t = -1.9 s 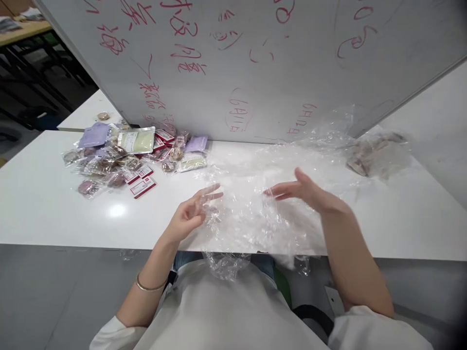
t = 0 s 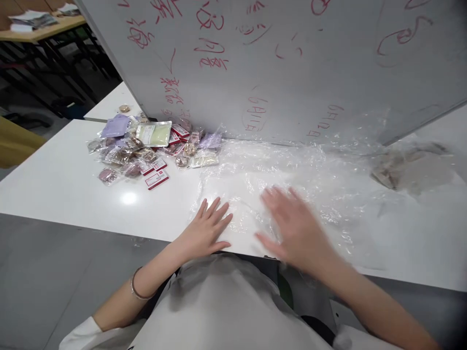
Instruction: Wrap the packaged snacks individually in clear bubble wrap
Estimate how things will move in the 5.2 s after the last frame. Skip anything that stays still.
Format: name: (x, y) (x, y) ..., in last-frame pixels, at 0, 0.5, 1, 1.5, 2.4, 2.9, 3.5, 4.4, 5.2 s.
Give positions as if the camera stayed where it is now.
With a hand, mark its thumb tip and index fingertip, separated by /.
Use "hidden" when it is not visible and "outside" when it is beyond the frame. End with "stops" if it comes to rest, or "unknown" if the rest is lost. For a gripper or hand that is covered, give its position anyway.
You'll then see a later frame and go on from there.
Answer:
clear bubble wrap sheet: (252, 199) (241, 200) (236, 210) (242, 213) (242, 213) (242, 213) (242, 213) (241, 203) (240, 199)
red and white snack packet: (157, 179) (157, 179) (158, 179) (248, 219) (242, 220) (242, 220) (242, 220) (242, 220) (242, 214)
red and white snack packet: (157, 166) (157, 166) (157, 166) (157, 166) (159, 166) (159, 167) (238, 203) (242, 207) (242, 207)
left hand: (232, 249)/(238, 217) (199, 237)/(214, 233) (160, 184)/(156, 175) (243, 226)/(253, 215) (146, 165)/(165, 160) (151, 168)/(164, 161) (239, 207)/(240, 197) (188, 256)/(206, 235) (191, 197)/(187, 194)
right hand: (260, 232)/(260, 192) (269, 217)/(271, 218) (244, 234)/(238, 205) (253, 214)/(251, 188) (257, 208)/(247, 192) (253, 210)/(244, 198) (256, 206)/(247, 194) (286, 246)/(269, 236) (273, 200)/(285, 205)

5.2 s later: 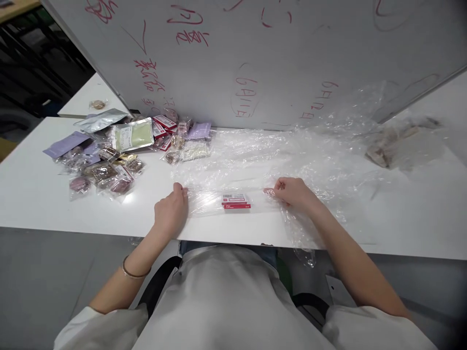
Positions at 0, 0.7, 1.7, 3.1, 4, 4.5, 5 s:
clear bubble wrap sheet: (233, 190) (234, 193) (233, 190) (225, 192) (222, 190) (204, 190) (213, 195)
red and white snack packet: (236, 205) (236, 216) (237, 190) (225, 196) (238, 192) (215, 198) (233, 200)
red and white snack packet: (233, 197) (233, 197) (236, 203) (225, 196) (237, 193) (213, 198) (232, 200)
left hand: (183, 191)/(179, 189) (201, 214)/(213, 205) (189, 188)/(186, 190) (174, 188)/(168, 176) (247, 216)/(245, 189) (203, 202)/(207, 194) (207, 209)/(214, 210)
right hand: (267, 189)/(279, 193) (277, 211)/(256, 204) (269, 183)/(277, 189) (263, 205)/(257, 188) (246, 195)/(263, 169) (219, 197)/(211, 184) (229, 206)/(223, 191)

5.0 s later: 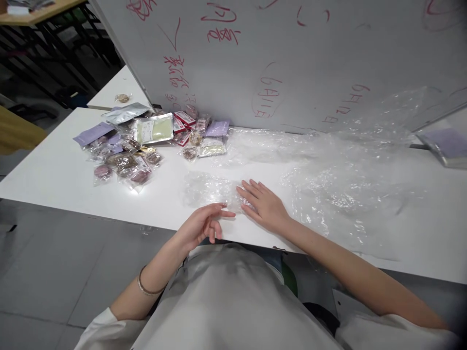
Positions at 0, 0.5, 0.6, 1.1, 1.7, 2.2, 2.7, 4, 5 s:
clear bubble wrap sheet: (228, 193) (266, 199) (266, 202) (261, 201) outside outside hidden hidden hidden
red and white snack packet: (248, 199) (269, 202) (265, 206) (264, 203) outside hidden hidden hidden hidden
red and white snack packet: (248, 199) (269, 202) (265, 206) (264, 203) outside hidden hidden hidden hidden
clear bubble wrap sheet: hidden hidden hidden (365, 193) (365, 193) (362, 182) (296, 192) (245, 180) (217, 193)
left hand: (222, 206)/(228, 208) (254, 206)/(270, 192) (256, 211)/(269, 197) (262, 214)/(271, 200) (248, 188)/(251, 173) (248, 189)/(253, 181) (249, 182)/(252, 175) (176, 198)/(173, 201) (145, 188)/(141, 201)
right hand: (243, 205)/(237, 189) (268, 209)/(279, 182) (289, 214)/(311, 185) (269, 213)/(259, 192) outside (347, 168)/(384, 148) (260, 212)/(247, 204) (312, 154)/(302, 167) (252, 231)/(247, 203)

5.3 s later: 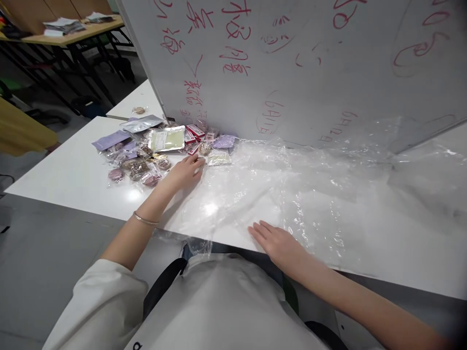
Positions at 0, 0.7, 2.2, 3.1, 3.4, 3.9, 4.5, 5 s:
clear bubble wrap sheet: (226, 202) (226, 202) (226, 202) (241, 212) (241, 212) (236, 204) stops
round brown wrapped snack: (198, 162) (233, 196) (237, 210) (237, 210) (237, 210) (237, 210) (237, 210) (234, 200)
round brown wrapped snack: (162, 163) (162, 163) (162, 163) (162, 163) (162, 163) (162, 163) (162, 163) (252, 204)
left hand: (200, 171)/(204, 160) (236, 198)/(235, 198) (223, 195)/(239, 177) (193, 236)/(219, 246) (212, 245)/(220, 239) (193, 199)/(191, 202) (197, 209)/(209, 206) (194, 187)/(191, 191)
right hand: (271, 244)/(250, 234) (234, 218)/(237, 183) (259, 212)/(255, 209) (287, 242)/(271, 239) (272, 205)/(269, 214) (266, 195)/(282, 205) (279, 209)/(264, 203) (275, 198)/(283, 207)

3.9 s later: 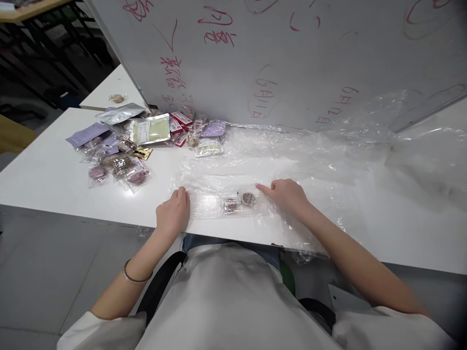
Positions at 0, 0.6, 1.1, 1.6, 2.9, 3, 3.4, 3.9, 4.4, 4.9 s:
clear bubble wrap sheet: (230, 196) (231, 194) (230, 192) (234, 192) (222, 187) (216, 188) (214, 188) (244, 192) (290, 185) (443, 191)
round brown wrapped snack: (230, 205) (230, 205) (227, 193) (227, 192) (224, 187) (224, 188) (223, 187) (249, 186) (279, 184) (424, 183)
round brown wrapped snack: (248, 198) (248, 198) (247, 193) (246, 192) (243, 189) (246, 189) (259, 188) (276, 188) (293, 187) (441, 196)
left hand: (183, 195)/(182, 198) (188, 206)/(201, 201) (183, 182)/(181, 186) (193, 215)/(205, 202) (252, 210)/(256, 196) (227, 209)/(232, 199) (193, 197)/(198, 197) (249, 208)/(249, 181) (277, 186)/(275, 186) (296, 177)/(297, 175)
right hand: (260, 185)/(277, 195) (274, 199)/(259, 194) (270, 188)/(278, 196) (278, 211)/(263, 202) (251, 175)/(242, 178) (238, 187)/(234, 176) (229, 203)/(223, 185) (253, 208)/(249, 207) (282, 200)/(289, 166) outside/(463, 190)

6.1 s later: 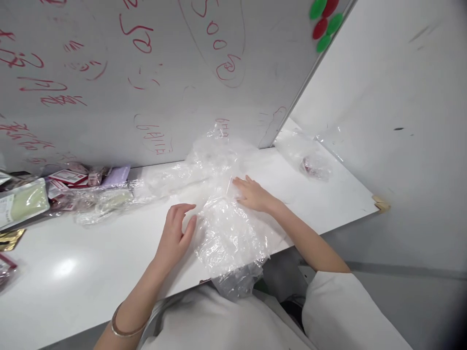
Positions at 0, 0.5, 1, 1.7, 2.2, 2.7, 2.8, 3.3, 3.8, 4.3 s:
clear plastic wrap sheet: (208, 175) (219, 148) (178, 208) (166, 224) (118, 248) stops
round pink wrapped snack: outside outside outside outside outside outside (95, 265) (149, 255) (154, 251) (152, 254)
brown snack in clear wrapper: hidden hidden hidden hidden hidden outside outside outside outside (128, 288)
left hand: (195, 218)/(196, 208) (216, 220)/(216, 201) (146, 227)/(151, 229) (136, 236)/(131, 245) (37, 270)/(26, 261) (12, 285)/(14, 260) (87, 271)/(91, 244) (7, 282)/(6, 263) (9, 270)/outside (143, 262)/(142, 260)
right hand: (240, 196)/(231, 179) (256, 179)/(242, 155) (181, 222)/(181, 203) (189, 205)/(201, 209) (185, 230)/(192, 200) (152, 257)/(146, 230) (154, 245)/(149, 221) (154, 266)/(140, 256) (154, 260)/(147, 243) (165, 259)/(155, 229)

